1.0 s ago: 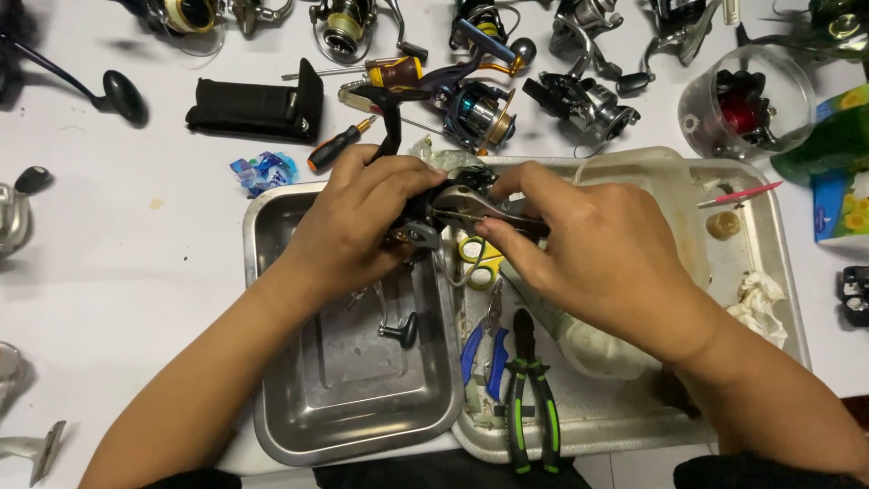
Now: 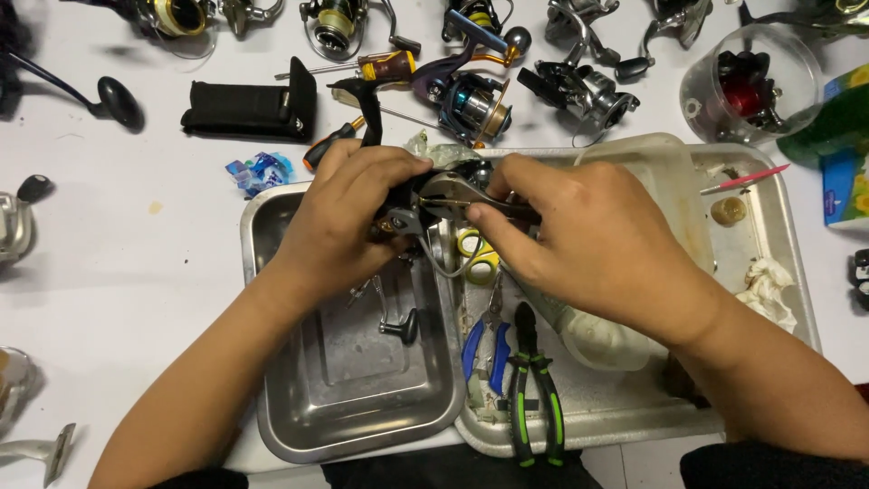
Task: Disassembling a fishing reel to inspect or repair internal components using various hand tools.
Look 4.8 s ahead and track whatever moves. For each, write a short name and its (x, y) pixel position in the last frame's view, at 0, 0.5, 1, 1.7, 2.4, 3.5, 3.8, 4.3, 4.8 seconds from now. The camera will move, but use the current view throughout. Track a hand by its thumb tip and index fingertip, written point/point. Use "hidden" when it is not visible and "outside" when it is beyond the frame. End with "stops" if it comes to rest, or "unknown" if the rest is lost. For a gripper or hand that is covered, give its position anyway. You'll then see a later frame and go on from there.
black spinning fishing reel: (398, 197) (393, 195) (389, 200) (390, 205) (389, 204) (388, 210) stops
adjustable wrench with dark handle: (479, 201) (469, 195) (465, 201) (458, 208) (452, 214) (445, 218) (445, 218) (444, 218) (450, 223)
left hand: (419, 223)/(423, 165) (400, 214)/(412, 160) (404, 219)/(409, 171) (418, 228)/(416, 179) (421, 234)/(415, 180) (430, 223)/(413, 181) (420, 212)/(411, 182) (415, 207)/(409, 181) (427, 228)/(417, 193)
right hand: (476, 215)/(499, 203) (462, 212)/(499, 207) (459, 216)/(508, 216) (460, 218)/(504, 231) (452, 246)/(474, 201) (445, 250)/(458, 182) (446, 251)/(455, 181) (441, 248)/(451, 176) (447, 254)/(451, 181)

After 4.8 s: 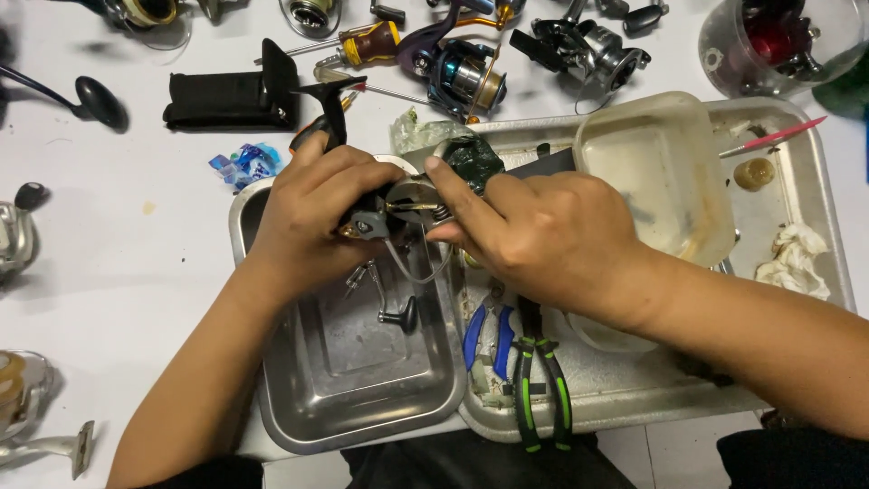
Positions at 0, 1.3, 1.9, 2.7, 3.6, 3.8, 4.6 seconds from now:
adjustable wrench with dark handle: (434, 206) (433, 205) (430, 202) (432, 197) (445, 196) (450, 193) (431, 218)
left hand: (413, 212)/(398, 175) (413, 204)/(400, 171) (413, 207)/(398, 169) (414, 206)/(393, 160) (401, 193)/(393, 158) (401, 196)/(387, 155) (420, 245)/(393, 182)
right hand: (433, 239)/(432, 160) (448, 214)/(430, 171) (449, 212)/(429, 164) (442, 216)/(432, 165) (445, 213)/(448, 195) (432, 210)/(449, 196) (433, 233)/(406, 185)

